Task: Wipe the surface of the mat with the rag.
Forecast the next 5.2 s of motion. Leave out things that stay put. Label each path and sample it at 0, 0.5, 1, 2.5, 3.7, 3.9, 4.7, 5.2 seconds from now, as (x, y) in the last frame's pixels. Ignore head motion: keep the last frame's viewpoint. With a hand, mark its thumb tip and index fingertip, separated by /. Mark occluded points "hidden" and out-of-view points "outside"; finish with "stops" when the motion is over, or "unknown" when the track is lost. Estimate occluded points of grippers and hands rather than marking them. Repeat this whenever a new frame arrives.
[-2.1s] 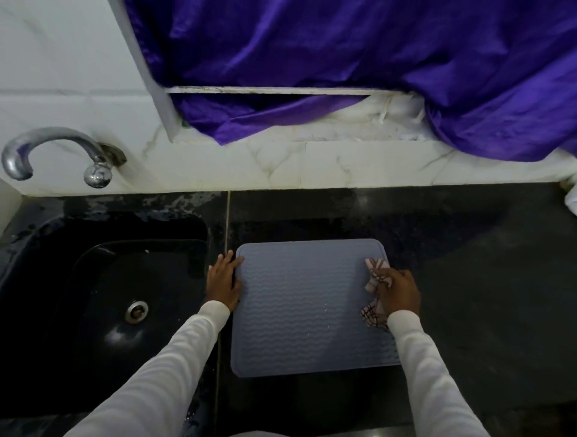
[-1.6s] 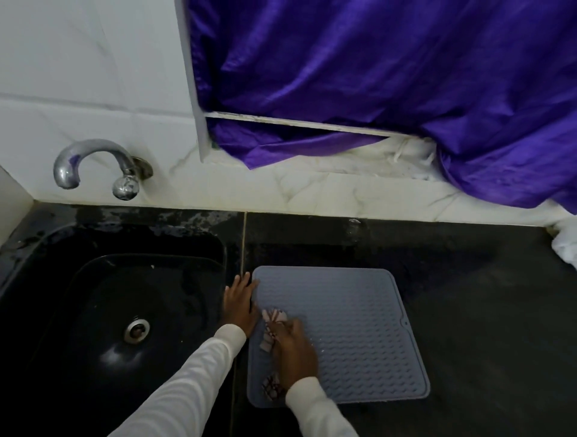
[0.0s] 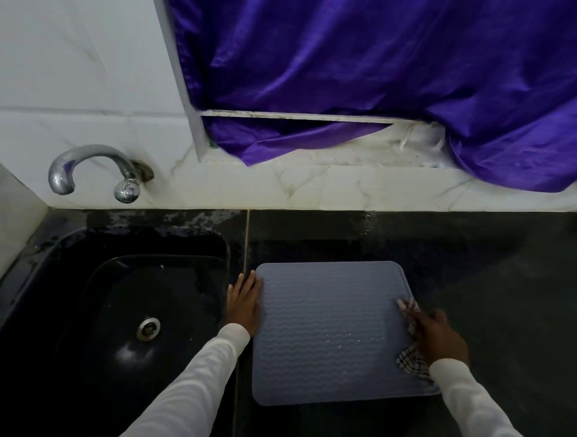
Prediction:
checkered rag: (412, 342) (408, 339) (273, 323) hidden (349, 319) (396, 319) (351, 333) (281, 338)
right hand: (409, 316)/(413, 316) (413, 331)/(409, 314) (274, 322)/(265, 297) unknown

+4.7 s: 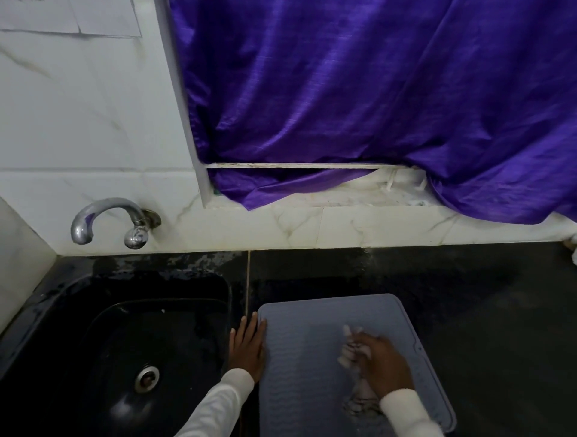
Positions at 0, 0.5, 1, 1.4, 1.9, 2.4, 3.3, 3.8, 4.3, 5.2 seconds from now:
checkered rag: (355, 371) (285, 381) (339, 382) (410, 378) (413, 374) (273, 389) (405, 377) (420, 371) (309, 376) (365, 389)
left hand: (264, 343)/(264, 314) (262, 350)/(262, 318) (263, 342)/(262, 315) (265, 342)/(260, 315) (265, 342)/(262, 316) (263, 345)/(263, 318) (261, 345)/(260, 317) (266, 344)/(266, 318) (263, 357)/(264, 327) (265, 341)/(263, 317)
right hand: (359, 359)/(345, 342) (289, 370)/(287, 350) (343, 381)/(336, 372) (407, 351)/(410, 343) (407, 347)/(411, 342) (276, 366)/(274, 356) (395, 358)/(400, 346) (410, 345)/(416, 323) (300, 359)/(292, 341) (369, 370)/(368, 353)

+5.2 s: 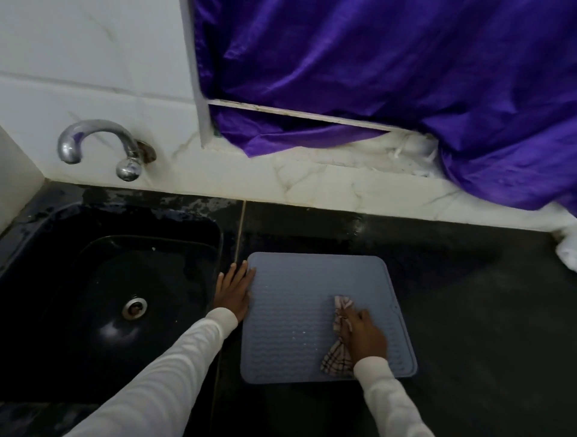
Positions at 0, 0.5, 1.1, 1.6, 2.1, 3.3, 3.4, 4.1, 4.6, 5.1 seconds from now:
checkered rag: (339, 338) (389, 336) (286, 335) (273, 343) (369, 346) (253, 351) (248, 352) (353, 354) (395, 353) (299, 355)
left hand: (251, 287)/(251, 264) (250, 289)/(250, 266) (257, 304)/(252, 268) stops
right hand: (345, 323)/(346, 308) (397, 317)/(401, 299) (289, 320)/(286, 306) (278, 328)/(275, 311) (372, 330)/(378, 314) (256, 334)/(257, 314) (254, 338)/(258, 322) (353, 331)/(361, 309) (398, 327)/(407, 306) (297, 336)/(297, 311)

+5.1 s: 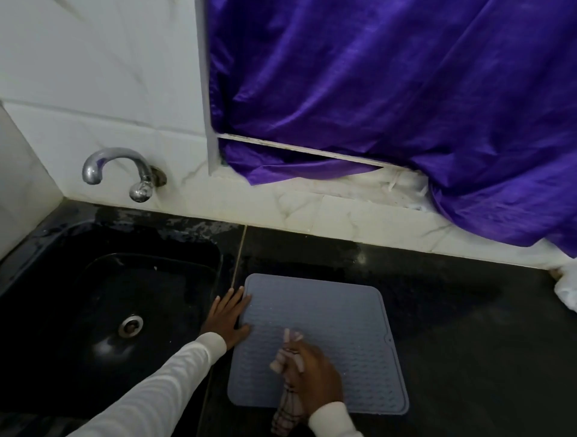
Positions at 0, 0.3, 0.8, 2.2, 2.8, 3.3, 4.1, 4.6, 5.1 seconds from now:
checkered rag: (288, 380) (258, 389) (265, 389) (363, 372) (271, 369) (372, 376) (331, 368) (238, 401) (287, 404)
right hand: (287, 360)/(289, 335) (258, 373)/(259, 348) (268, 372)/(271, 344) (359, 350)/(360, 337) (270, 352)/(268, 337) (368, 359)/(373, 339) (328, 352)/(328, 341) (236, 378)/(239, 359) (285, 387)/(290, 359)

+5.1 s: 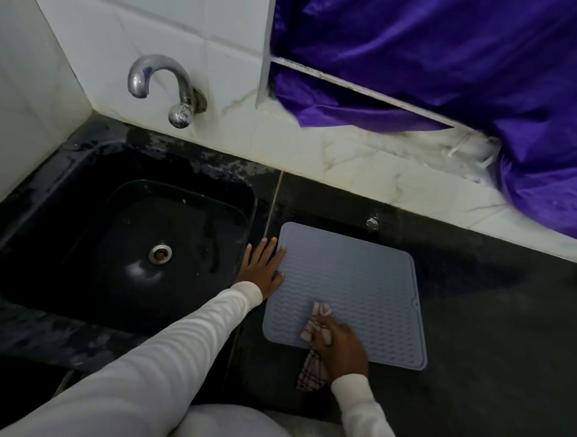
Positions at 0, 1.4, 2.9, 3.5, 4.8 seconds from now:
checkered rag: (314, 350) (274, 325) (416, 360) (278, 344) (414, 372)
left hand: (281, 272)/(282, 245) (275, 278)/(277, 257) (280, 270)/(283, 247) stops
right hand: (313, 335)/(320, 311) (280, 311)/(283, 293) (415, 338)/(421, 326) (275, 328)/(274, 305) (410, 356)/(411, 340)

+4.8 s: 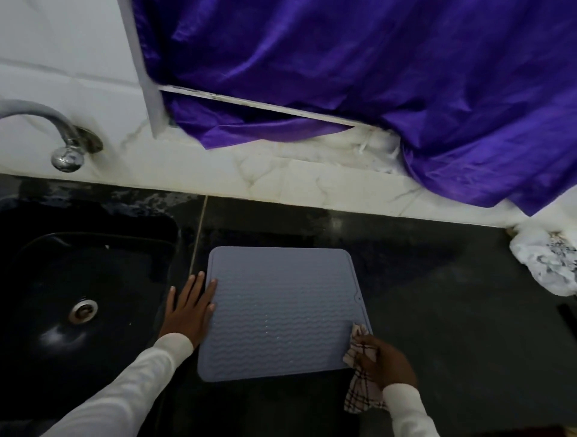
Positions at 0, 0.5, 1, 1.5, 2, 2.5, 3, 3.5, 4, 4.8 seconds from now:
checkered rag: (361, 373) (351, 354) (251, 347) (329, 335) (349, 335) (218, 333) (294, 335) (355, 334) (357, 332) (222, 301)
right hand: (355, 357)/(354, 340) (348, 340)/(346, 325) (252, 333)/(247, 314) (324, 320)/(327, 302) (348, 316)/(354, 304) (215, 320)/(223, 302) (295, 317)/(301, 300) (353, 312)/(360, 299) (356, 311)/(365, 301) (220, 297)/(223, 284)

